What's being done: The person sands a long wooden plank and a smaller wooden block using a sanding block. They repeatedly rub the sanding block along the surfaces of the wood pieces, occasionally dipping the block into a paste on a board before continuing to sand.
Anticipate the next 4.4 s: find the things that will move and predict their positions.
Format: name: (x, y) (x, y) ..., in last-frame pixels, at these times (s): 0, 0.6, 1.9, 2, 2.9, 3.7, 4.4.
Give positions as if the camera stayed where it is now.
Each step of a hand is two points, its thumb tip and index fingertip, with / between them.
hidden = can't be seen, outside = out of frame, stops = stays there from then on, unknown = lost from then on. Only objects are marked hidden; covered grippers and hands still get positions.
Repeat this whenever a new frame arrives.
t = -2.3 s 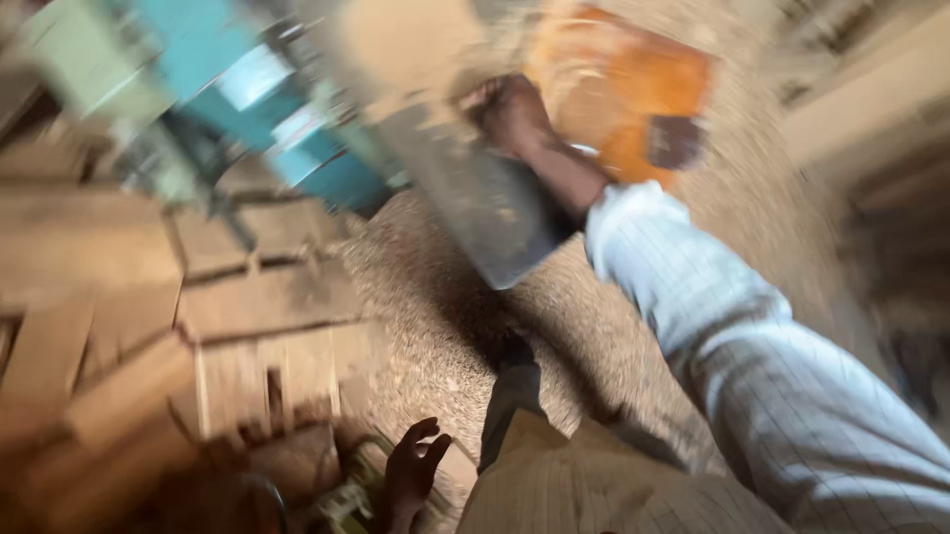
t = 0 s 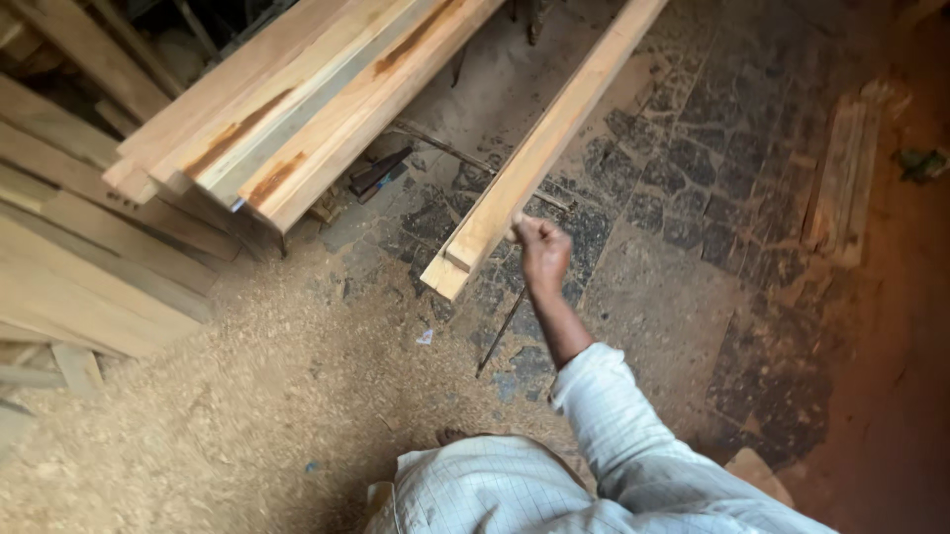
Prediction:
right hand: (523, 217)/(521, 223) (263, 499)/(234, 477) outside outside outside outside outside

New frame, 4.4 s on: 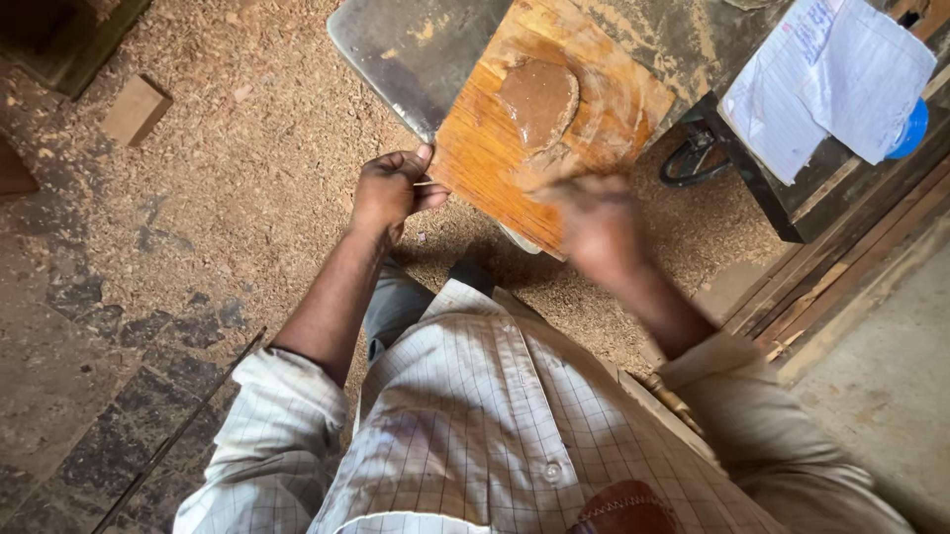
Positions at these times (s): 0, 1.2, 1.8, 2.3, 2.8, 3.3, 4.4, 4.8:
small dark flat scraper (sanding block): (555, 191) (509, 88) (571, 213) (601, 181) (544, 207) (582, 210) (544, 200) (558, 237)
right hand: (561, 187)/(554, 187) (514, 104)/(523, 70) (587, 201)/(575, 196) (616, 180)/(603, 171) (559, 198)/(555, 199) (601, 208)/(594, 198) (546, 191)/(541, 186) (565, 265)/(551, 226)

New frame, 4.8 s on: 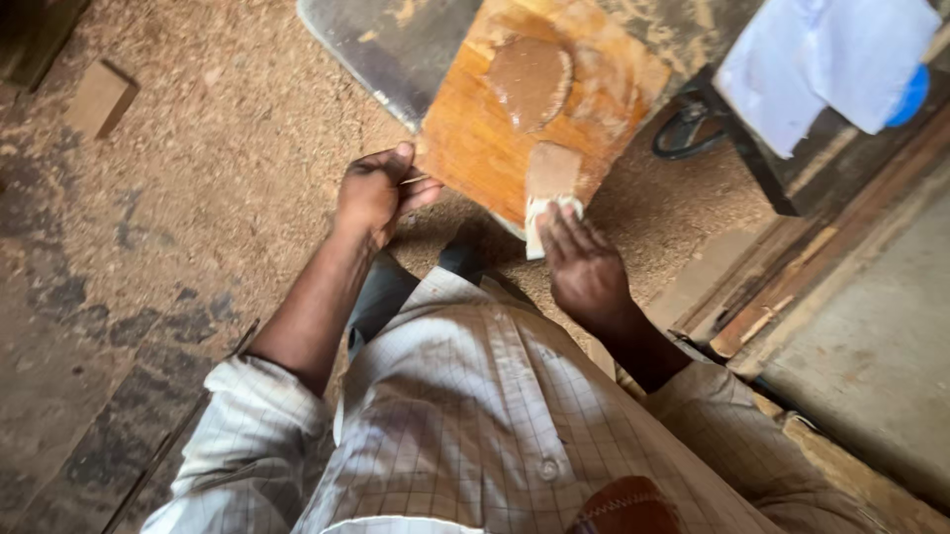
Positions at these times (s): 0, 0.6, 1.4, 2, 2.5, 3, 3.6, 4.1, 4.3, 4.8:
small dark flat scraper (sanding block): (552, 224) (595, 196) (574, 155) (444, 190) (129, 188) outside outside outside outside outside
orange wooden board with paste: (542, 107) (537, 108) (534, 103) (519, 95) hidden hidden hidden hidden hidden hidden
left hand: (403, 142)/(416, 159) (404, 146)/(418, 163) (402, 146)/(418, 156) (295, 179)/(332, 180) (144, 337)/(144, 328) outside outside outside outside outside
right hand: (561, 253)/(546, 214) (610, 194)/(610, 184) (579, 164)/(586, 152) (449, 187)/(431, 174) (115, 188)/(91, 178) outside outside outside outside outside

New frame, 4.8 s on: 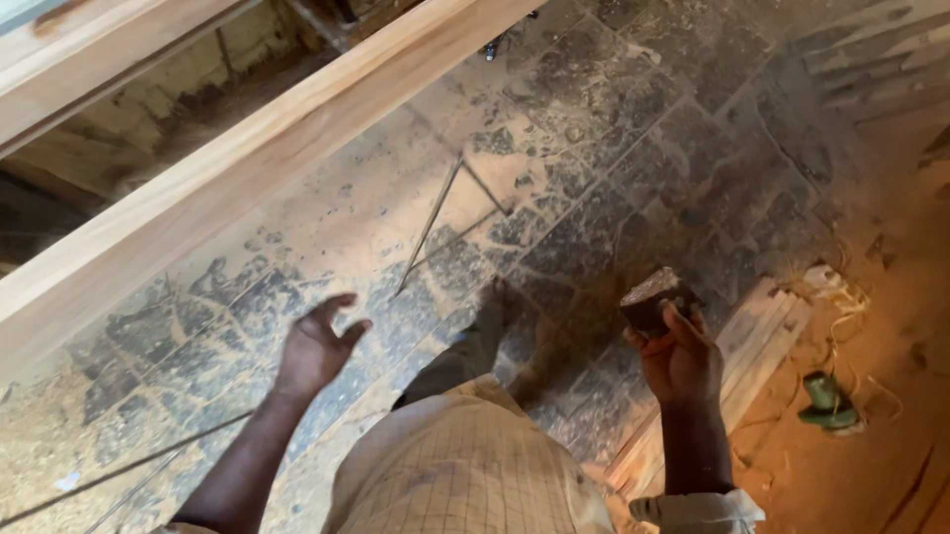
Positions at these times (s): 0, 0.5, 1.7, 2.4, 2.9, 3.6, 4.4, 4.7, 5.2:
small dark flat scraper (sanding block): (658, 303) (705, 76) outside outside outside outside outside outside outside
left hand: (368, 324)/(350, 297) (439, 78)/(388, 18) (436, 57)/(401, 31) (439, 37)/(409, 7) (431, 48)/(411, 17) (426, 61)/(395, 37) (427, 59)/(395, 44) (434, 58)/(395, 42) (426, 57)/(394, 40)
right hand: (672, 315)/(673, 291) (714, 73)/(712, 63) outside outside outside outside outside outside outside

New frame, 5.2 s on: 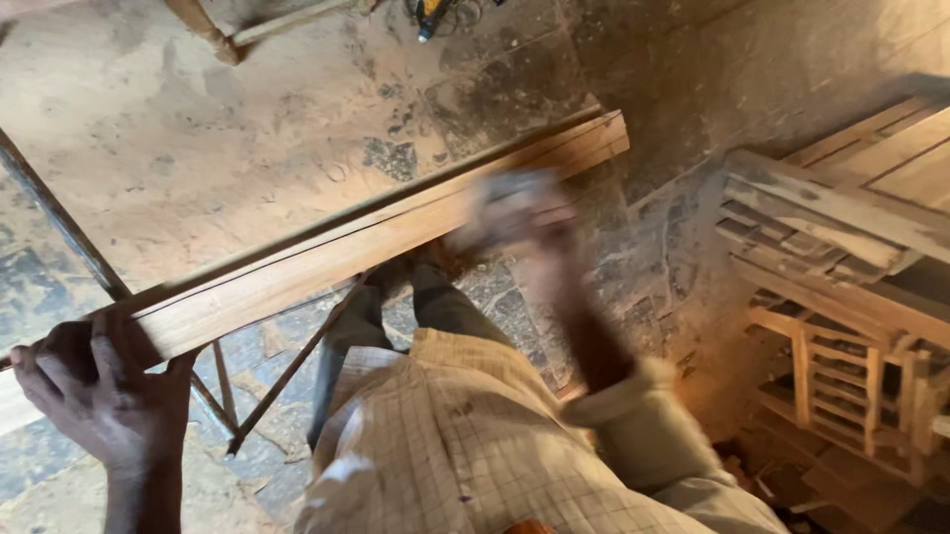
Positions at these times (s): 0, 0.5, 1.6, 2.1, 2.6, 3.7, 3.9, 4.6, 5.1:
small dark flat scraper (sanding block): (512, 205) (662, 125) (617, 138) (608, 130) (620, 140) (583, 159) (576, 166) (514, 200) (650, 142)
left hand: (181, 334)/(105, 326) (192, 340)/(144, 337) (165, 365)/(90, 348) (171, 359)/(109, 362) (168, 358)/(89, 349) (175, 338)/(150, 336) (180, 314)/(174, 322) (142, 336)/(127, 328) (140, 340)/(145, 330)
right hand: (545, 205)/(523, 191) (677, 142)/(675, 136) (613, 152)/(619, 124) (622, 121)/(613, 109) (637, 142)/(619, 130) (601, 160)/(591, 148) (576, 170)/(566, 159) (520, 207)/(499, 193) (657, 143)/(657, 134)

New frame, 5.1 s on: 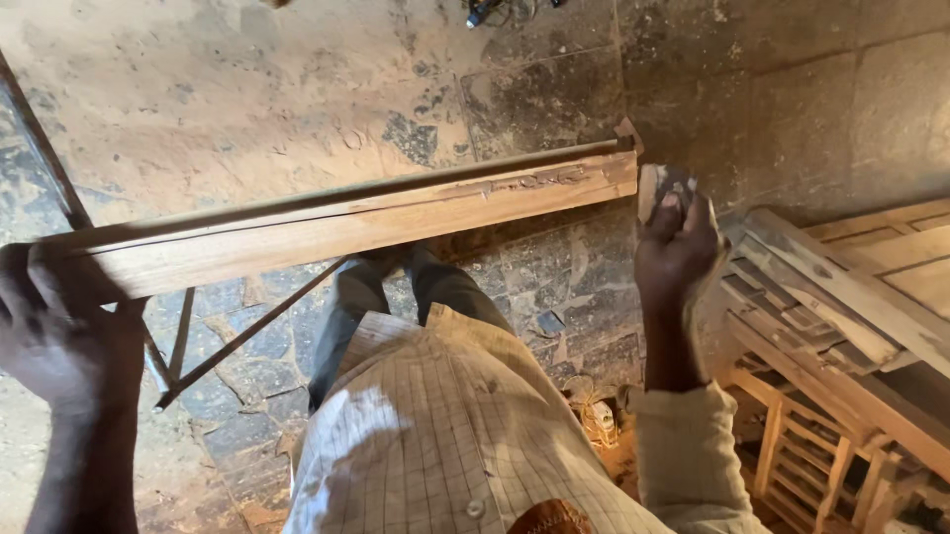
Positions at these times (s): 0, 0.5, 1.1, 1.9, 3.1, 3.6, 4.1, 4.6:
small dark flat scraper (sanding block): (662, 193) (648, 193) (487, 221) (664, 196) (422, 241) (408, 238) (382, 241) (399, 270)
left hand: (71, 279)/(77, 270) (92, 277)/(60, 274) (128, 275)/(64, 266) (152, 303)/(89, 283) (89, 279)/(51, 267) (100, 280)/(39, 259) (155, 297)/(59, 253) (146, 301)/(58, 259)
right hand: (669, 196)/(672, 186) (651, 199)/(658, 176) (469, 240)/(465, 224) (685, 190)/(681, 182) (439, 259)/(428, 231) (412, 253)/(393, 225) (417, 255)/(395, 227) (422, 281)/(389, 268)

